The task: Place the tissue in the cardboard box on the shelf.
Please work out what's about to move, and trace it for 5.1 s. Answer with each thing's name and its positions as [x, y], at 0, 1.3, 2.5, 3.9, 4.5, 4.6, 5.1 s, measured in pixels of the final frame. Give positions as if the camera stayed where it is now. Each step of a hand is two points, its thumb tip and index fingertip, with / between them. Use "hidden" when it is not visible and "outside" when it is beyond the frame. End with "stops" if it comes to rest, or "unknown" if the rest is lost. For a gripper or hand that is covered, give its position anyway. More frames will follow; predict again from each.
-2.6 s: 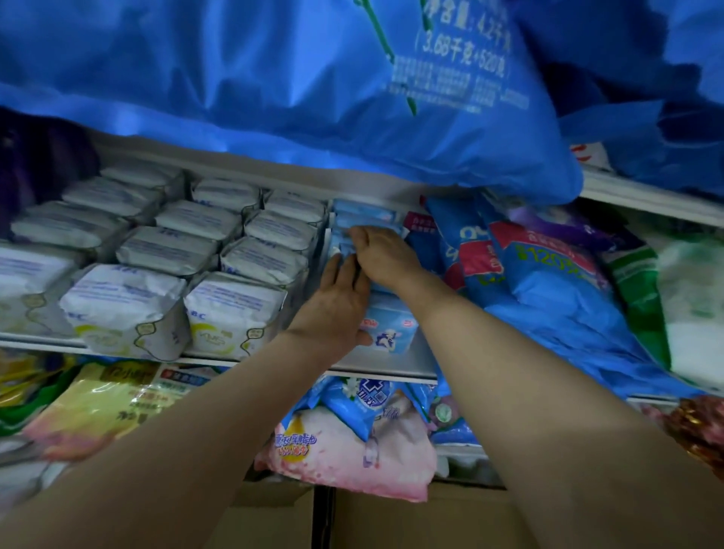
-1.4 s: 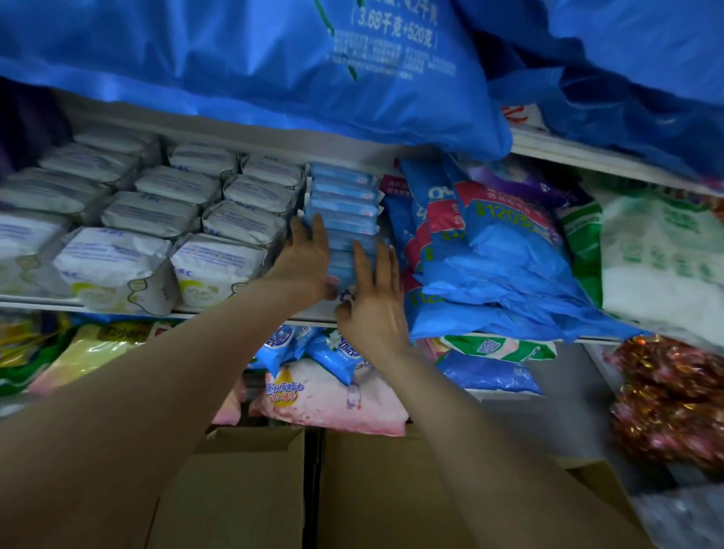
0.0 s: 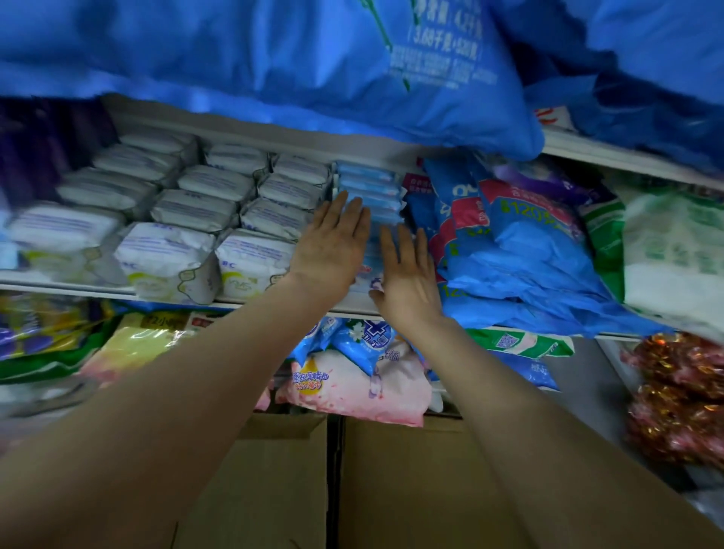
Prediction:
white ABC pad pack: [66, 242] [66, 242] [66, 242] [129, 241] [119, 242] stops
white ABC pad pack: [167, 261] [196, 253] [219, 247] [196, 246] [189, 247] stops
white ABC pad pack: [253, 266] [274, 258] [282, 252] [295, 258] stops
left hand: [355, 259]/[364, 197] [226, 291]/[233, 203] [219, 279]/[234, 194] [155, 268]/[142, 172] [155, 145]/[132, 125] [160, 147]/[142, 133] [155, 194]/[156, 160]
right hand: [376, 288]/[388, 228] [245, 259]/[271, 242] [262, 266]/[269, 204] [162, 243]/[190, 209] [122, 197]/[164, 173] [127, 200]/[164, 175] [163, 202]/[191, 177]

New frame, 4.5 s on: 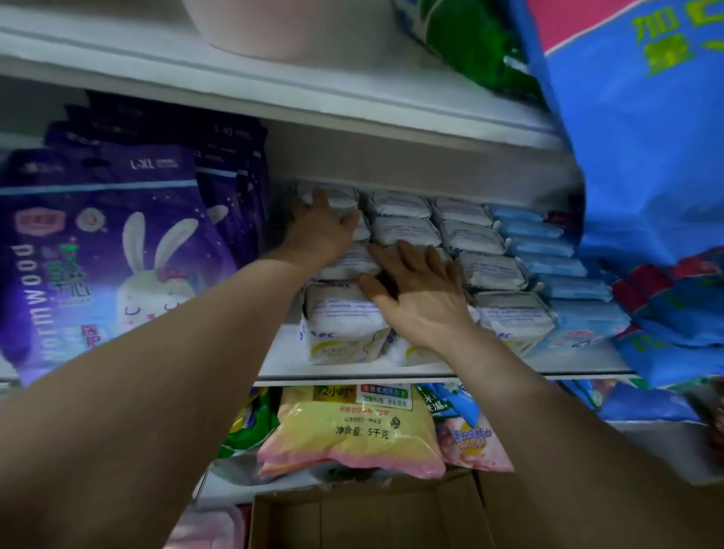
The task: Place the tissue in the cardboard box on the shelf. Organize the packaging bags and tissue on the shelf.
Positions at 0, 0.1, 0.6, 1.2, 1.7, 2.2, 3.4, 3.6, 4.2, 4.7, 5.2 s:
small blue tissue pack: [584, 324] [584, 324] [584, 324] [584, 324] [584, 324] [562, 322] [601, 332] [601, 332] [562, 318] [576, 320] [581, 330]
white ABC pad pack: [343, 321] [343, 321] [347, 326] [344, 317] [352, 321] [370, 325] [353, 322] stops
white ABC pad pack: [428, 325] [424, 327] [432, 328] [429, 313] [438, 322] [436, 323] [444, 320] [441, 321] [437, 326] stops
white ABC pad pack: [512, 323] [512, 323] [512, 323] [501, 314] [505, 319] [503, 320] [503, 319] [503, 320] [508, 323] [518, 327] [513, 327]
left hand: [357, 212]/[316, 188] [354, 212]/[318, 194] [394, 270]/[367, 229] [418, 338]/[396, 262] [440, 348]/[413, 272] [535, 339]/[529, 278] [461, 344]/[430, 272] [453, 344]/[430, 274] [509, 348]/[527, 288] [518, 351]/[524, 279] [309, 360]/[288, 276]
right hand: [364, 278]/[371, 241] [363, 279]/[369, 242] [413, 281]/[411, 246] [437, 323]/[454, 274] [451, 343]/[475, 274] [535, 351]/[553, 285] [462, 345]/[462, 280] [462, 353]/[465, 280] [561, 335]/[560, 293] [577, 330]/[578, 286] [367, 355]/[376, 291]

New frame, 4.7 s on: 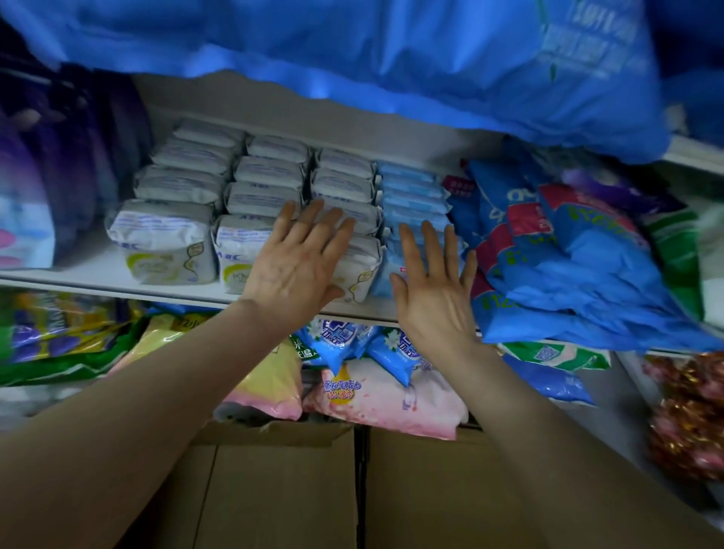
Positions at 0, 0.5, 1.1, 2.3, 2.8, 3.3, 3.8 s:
small blue tissue pack: [407, 266] [416, 278] [416, 278] hidden hidden hidden hidden
purple rabbit bag: [20, 181] [20, 181] [31, 168] [27, 155] [26, 136] [36, 135] [7, 127]
left hand: [340, 288]/[343, 215] [82, 258]/[51, 169] outside outside outside outside outside
right hand: [397, 272]/[409, 231] [134, 257]/[156, 199] outside outside/[32, 59] outside/[66, 110] [20, 227]/outside outside/[6, 112]

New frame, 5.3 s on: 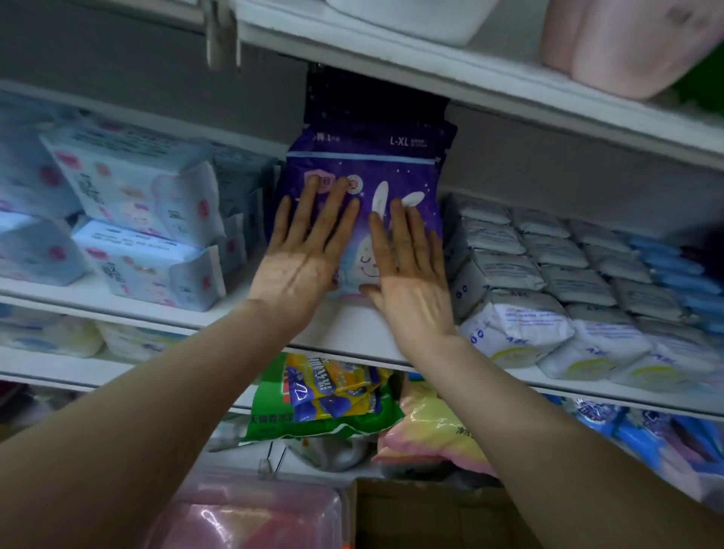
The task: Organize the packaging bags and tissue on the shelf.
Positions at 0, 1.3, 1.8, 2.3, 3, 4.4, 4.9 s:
light blue rabbit pad pack: [149, 265] [148, 261] [156, 246] [148, 245] [167, 255] [143, 249] [143, 249]
light blue rabbit pad pack: [36, 249] outside [7, 217] outside outside outside outside
left hand: [343, 282]/[347, 205] [4, 258]/[25, 206] [42, 231]/[54, 196] [28, 246]/[47, 204] [120, 256]/[133, 203] outside outside
right hand: [364, 297]/[382, 217] [168, 288]/[122, 231] [157, 258]/[136, 219] [163, 275]/[123, 223] [185, 273]/[188, 213] outside outside

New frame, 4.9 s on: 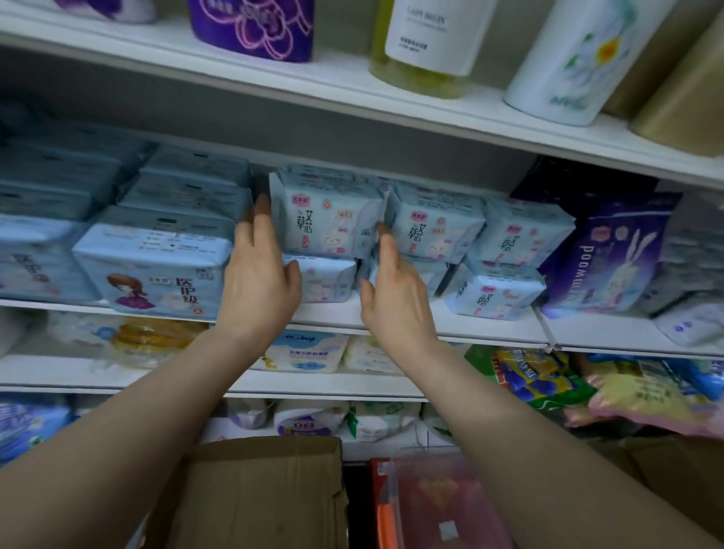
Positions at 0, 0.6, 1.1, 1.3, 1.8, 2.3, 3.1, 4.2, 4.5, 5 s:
light blue rabbit pad pack: [493, 291] [493, 291] [493, 291] [493, 291] [493, 291] [493, 291] [505, 292] [477, 287] [488, 291] [488, 291]
light blue rabbit pad pack: [320, 278] [321, 279] [344, 279] [344, 279] [344, 279] [344, 279] [344, 279] [344, 279] [344, 279] [297, 277]
light blue rabbit pad pack: [326, 215] [316, 216] [311, 216] stops
blue pad pack with cartoon girl: [156, 268] [156, 268] [156, 268] [156, 268] [156, 268] [156, 268] [156, 268] [156, 268] [156, 268] [189, 263]
left hand: [291, 257]/[264, 194] [294, 266]/[267, 210] [301, 282]/[275, 210] [359, 251]/[379, 192] [393, 213]/[406, 174] [469, 225]/[479, 188] [446, 307]/[490, 281] [395, 320]/[421, 275] [359, 326]/[383, 286] [174, 321]/[203, 278]
right hand: [370, 278]/[381, 222] [358, 290]/[365, 226] [390, 283]/[376, 226] [450, 251]/[457, 204] [453, 242]/[450, 202] [547, 245]/[563, 198] [536, 291]/[549, 268] [494, 318]/[493, 282] [457, 320]/[459, 284] [318, 315]/[309, 278]

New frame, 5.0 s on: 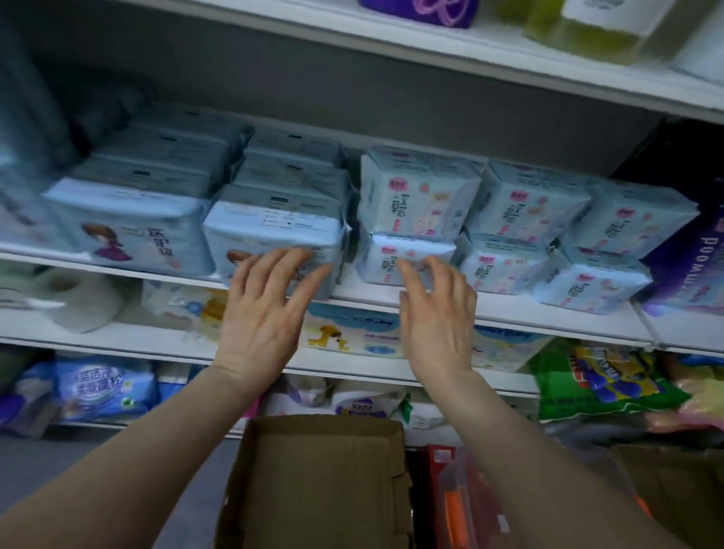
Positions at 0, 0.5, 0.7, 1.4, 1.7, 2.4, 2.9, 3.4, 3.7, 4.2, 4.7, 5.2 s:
blue pad pack with cartoon girl: [275, 243] [298, 250] [297, 241] [295, 218] [285, 217] [301, 231] [298, 227] [279, 214] [280, 208] [265, 205] [257, 208] [189, 213]
blue pad pack with cartoon girl: [134, 224] [155, 222] [164, 221] [176, 209] [181, 211] [202, 222] [197, 218] [159, 195] [165, 192] [163, 193] [139, 188] [93, 186]
left hand: [282, 299]/[312, 257] [191, 272]/[166, 185] [177, 265]/[172, 194] [190, 232]/[196, 176] [179, 170]/[162, 145] [211, 128]/[178, 105] [217, 134]/[197, 115] [218, 175]/[224, 154] [227, 168]/[226, 156] [177, 217]/[193, 165] [149, 199]/[188, 164] outside
right hand: [412, 299]/[407, 261] [262, 280]/[265, 212] [262, 259]/[263, 206] [267, 238]/[270, 186] [250, 181]/[276, 174] [271, 146]/[304, 142] [273, 153]/[305, 151] [265, 181]/[285, 176] [264, 171]/[284, 170] [255, 229]/[267, 182] [265, 241]/[260, 180] [90, 277]/[26, 198]

